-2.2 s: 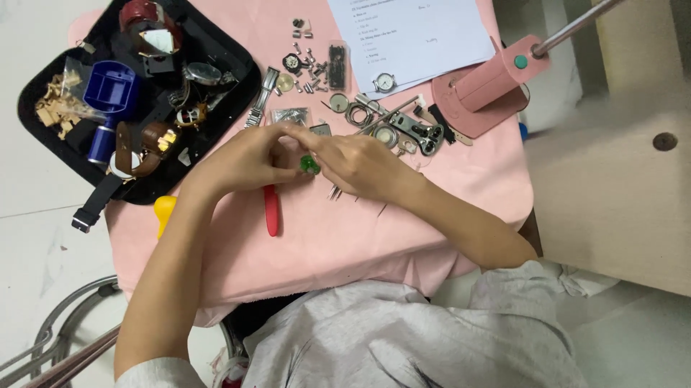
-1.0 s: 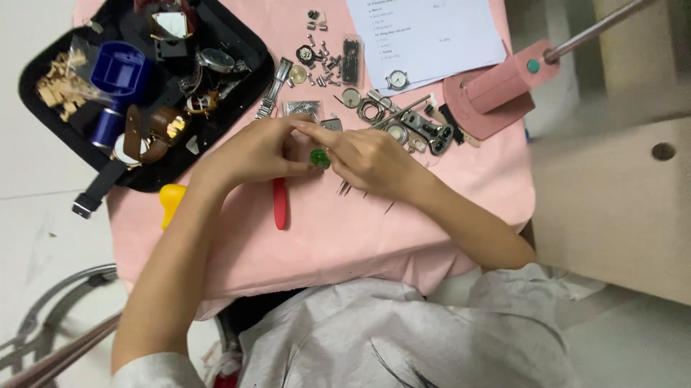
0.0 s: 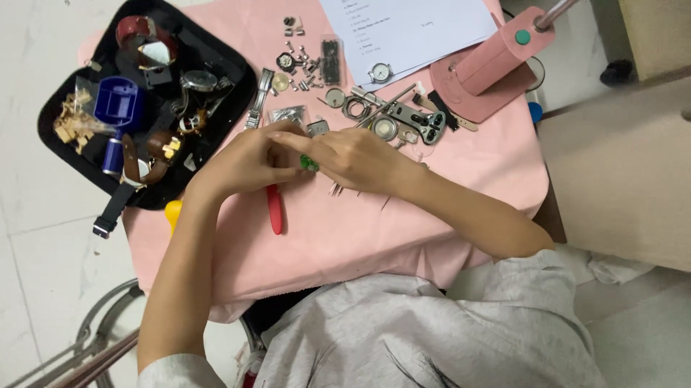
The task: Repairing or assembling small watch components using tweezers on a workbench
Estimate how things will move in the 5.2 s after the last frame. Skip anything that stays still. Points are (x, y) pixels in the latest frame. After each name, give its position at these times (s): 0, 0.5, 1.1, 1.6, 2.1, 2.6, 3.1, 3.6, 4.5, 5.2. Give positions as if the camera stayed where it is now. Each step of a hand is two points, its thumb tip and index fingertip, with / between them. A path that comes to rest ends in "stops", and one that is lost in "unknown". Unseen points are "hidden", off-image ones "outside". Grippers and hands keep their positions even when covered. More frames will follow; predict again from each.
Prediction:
right hand: (317, 152)/(284, 136) (311, 153)/(281, 132) (305, 155)/(282, 130) (301, 159)/(287, 139) (305, 157)/(283, 141) (306, 157)/(281, 139) (308, 156)/(288, 141) stops

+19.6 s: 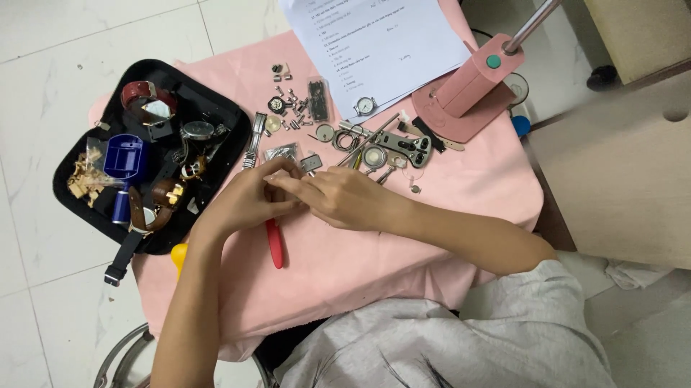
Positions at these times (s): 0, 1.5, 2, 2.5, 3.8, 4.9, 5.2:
right hand: (307, 194)/(273, 176) (305, 198)/(276, 189) (299, 197)/(271, 181) (298, 196)/(273, 177) (307, 193)/(278, 184) (305, 194)/(274, 183) (304, 194)/(273, 189)

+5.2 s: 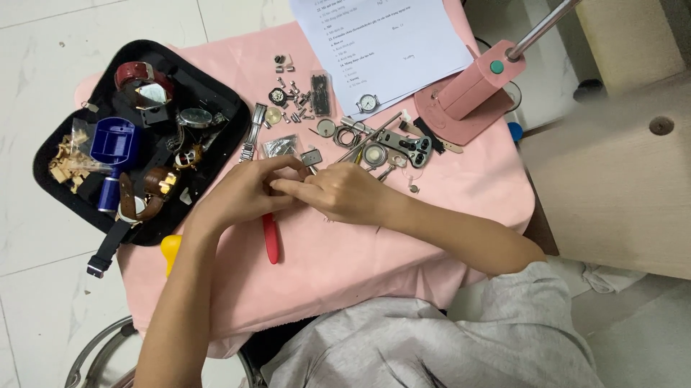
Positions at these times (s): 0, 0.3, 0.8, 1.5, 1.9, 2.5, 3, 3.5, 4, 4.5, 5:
right hand: (304, 189)/(273, 182) (309, 185)/(275, 177) (305, 181)/(274, 176) (301, 177)/(274, 160) (305, 180)/(278, 164) (303, 185)/(275, 167) (302, 185)/(276, 169) (306, 181)/(277, 169) (307, 186)/(275, 172) (309, 184)/(281, 163) (312, 185)/(278, 167)

